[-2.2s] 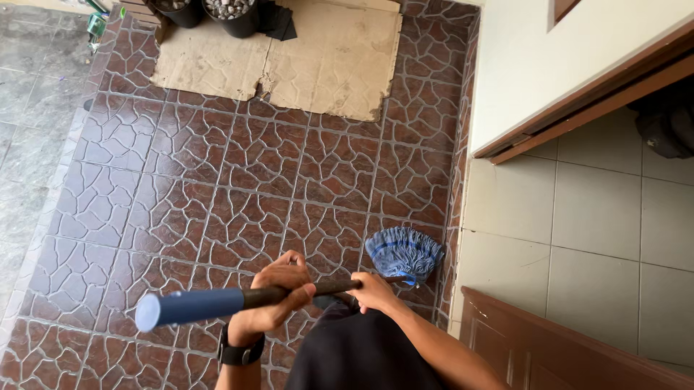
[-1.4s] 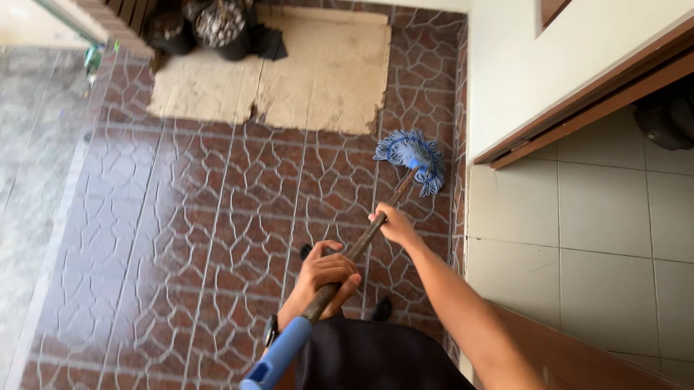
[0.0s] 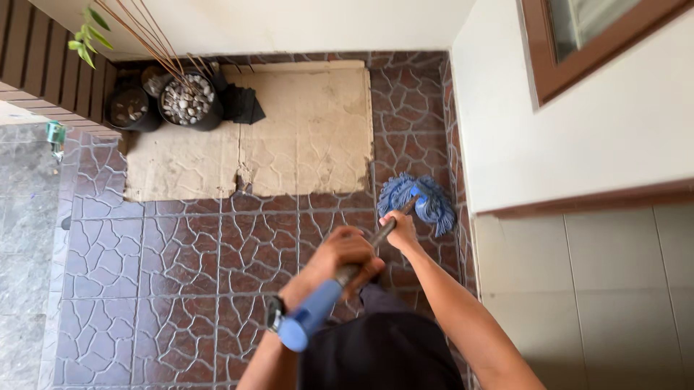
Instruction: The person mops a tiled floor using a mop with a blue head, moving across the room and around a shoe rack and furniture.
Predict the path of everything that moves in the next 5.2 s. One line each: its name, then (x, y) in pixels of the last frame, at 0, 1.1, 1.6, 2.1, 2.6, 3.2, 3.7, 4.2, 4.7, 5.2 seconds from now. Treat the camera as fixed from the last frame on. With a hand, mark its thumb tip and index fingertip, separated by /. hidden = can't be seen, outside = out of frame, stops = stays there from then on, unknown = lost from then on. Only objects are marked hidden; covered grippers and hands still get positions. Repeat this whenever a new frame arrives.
mop with blue head: (383, 233) (369, 135) (394, 81) (373, 100) (339, 146) (375, 178) (395, 250) (371, 297) (261, 329) outside
left hand: (382, 266)/(366, 270) (353, 89)/(338, 100) (404, 64)/(397, 75) (364, 72)/(355, 83) (308, 105)/(297, 118) (359, 186)/(352, 195) (388, 281)/(374, 294) (349, 343)/(336, 354) outside outside
right hand: (382, 220)/(386, 222) (375, 156)/(374, 157) (385, 90)/(390, 90) (374, 117)/(383, 120) (353, 164)/(361, 170) (378, 176)/(386, 179) (394, 234)/(402, 239) (374, 274)/(385, 279) (280, 289)/(290, 291) (234, 351)/(249, 344)

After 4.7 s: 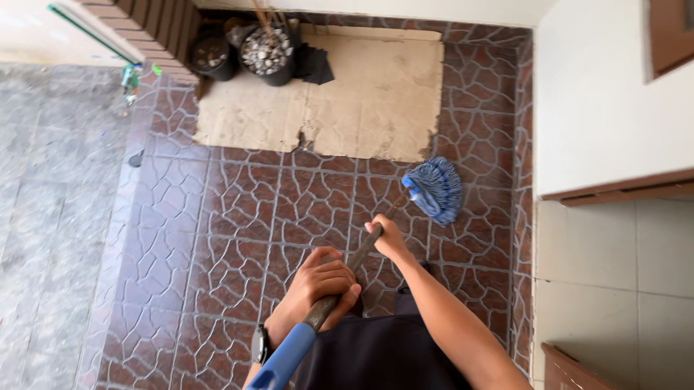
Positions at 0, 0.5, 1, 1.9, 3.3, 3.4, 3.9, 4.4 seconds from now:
mop with blue head: (367, 244) (323, 291) (438, 306) (380, 334) (457, 388) outside outside outside
left hand: (356, 288)/(345, 299) (317, 354)/(306, 368) (451, 375)/(442, 373) outside outside outside outside outside
right hand: (365, 224)/(373, 228) (322, 271)/(334, 268) (427, 277)/(435, 279) (381, 289)/(388, 289) (454, 344)/(460, 341) (448, 351)/(456, 344) (361, 350)/(367, 348) outside

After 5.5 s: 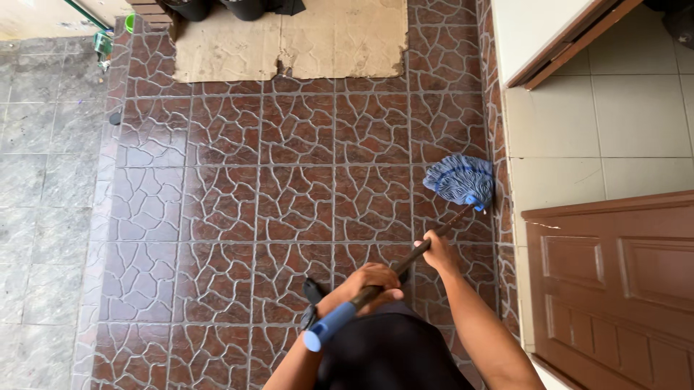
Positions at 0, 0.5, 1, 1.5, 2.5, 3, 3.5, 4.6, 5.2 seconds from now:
mop with blue head: (414, 255) (306, 259) (265, 305) (388, 312) (296, 344) outside outside outside outside
left hand: (403, 297)/(395, 295) (268, 316)/(252, 325) (226, 364)/(212, 374) outside outside outside outside outside outside
right hand: (415, 241)/(425, 238) (318, 236)/(326, 234) (277, 285)/(290, 283) (383, 284)/(391, 281) (312, 300)/(321, 301) (261, 360)/(276, 358) (375, 351)/(382, 348) (272, 362)/(283, 361) outside

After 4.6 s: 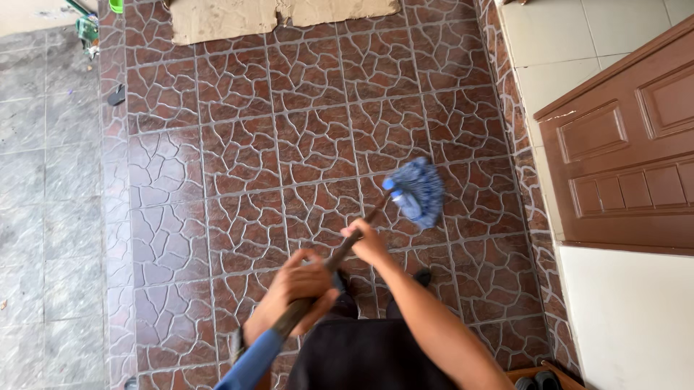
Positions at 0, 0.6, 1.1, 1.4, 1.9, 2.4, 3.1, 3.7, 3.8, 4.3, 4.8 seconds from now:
mop with blue head: (344, 248) (371, 282) (479, 264) (465, 273) (342, 280) (340, 327) (476, 323) (339, 323) (319, 330) (387, 368) (495, 388)
left hand: (333, 293)/(319, 301) (373, 336)/(358, 339) (499, 319)/(486, 308) (470, 317)/(457, 312) (318, 335)/(301, 340) outside (477, 381)/(466, 375) outside outside outside outside
right hand: (342, 231)/(350, 233) (369, 274)/(372, 270) (468, 248)/(471, 245) (457, 257)/(464, 259) (340, 263)/(351, 267) (339, 313)/(341, 309) (467, 300)/(472, 298) (342, 297)/(350, 304) (318, 306)/(327, 312) (384, 342)/(384, 338) (483, 355)/(484, 356)

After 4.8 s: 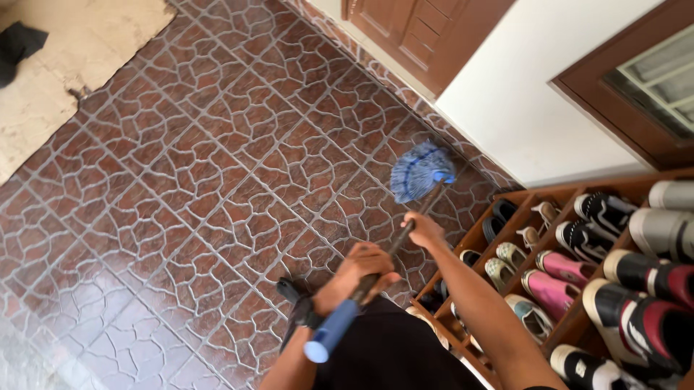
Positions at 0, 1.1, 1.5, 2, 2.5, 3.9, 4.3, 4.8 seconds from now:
mop with blue head: (401, 236) (247, 287) (288, 340) (269, 350) (157, 307) outside (121, 357) (24, 359)
left hand: (399, 281)/(388, 278) (178, 348)/(154, 353) outside outside (38, 384)/(7, 383) outside outside outside
right hand: (402, 223)/(406, 223) (259, 269)/(272, 271) (304, 311)/(312, 310) (290, 321)/(304, 328) (204, 276)/(215, 282) (247, 361)/(255, 365) (188, 316)/(198, 321) (95, 314)/(113, 315)

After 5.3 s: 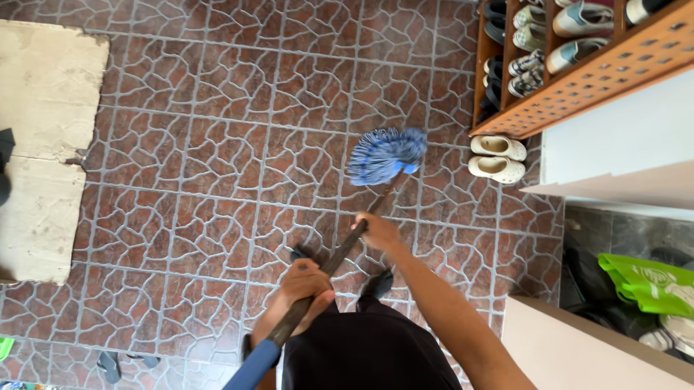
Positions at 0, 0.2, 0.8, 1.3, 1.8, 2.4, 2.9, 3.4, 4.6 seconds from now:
mop with blue head: (349, 242) (382, 246) (299, 250) (223, 275) (321, 296) (351, 298) (242, 314) (314, 314) (376, 240)
left hand: (336, 293)/(324, 297) (364, 298)/(355, 302) (249, 305)/(228, 312) (156, 354)/(138, 366) (286, 376)/(273, 380) (308, 357)/(297, 360) outside outside (346, 266)/(329, 263)
right hand: (356, 229)/(359, 225) (383, 231)/(391, 230) (313, 235)/(323, 234) (238, 260)/(249, 258) (330, 275)/(336, 272) (359, 276)/(368, 279) (254, 297)/(266, 296) (324, 304)/(326, 295) (380, 229)/(388, 233)

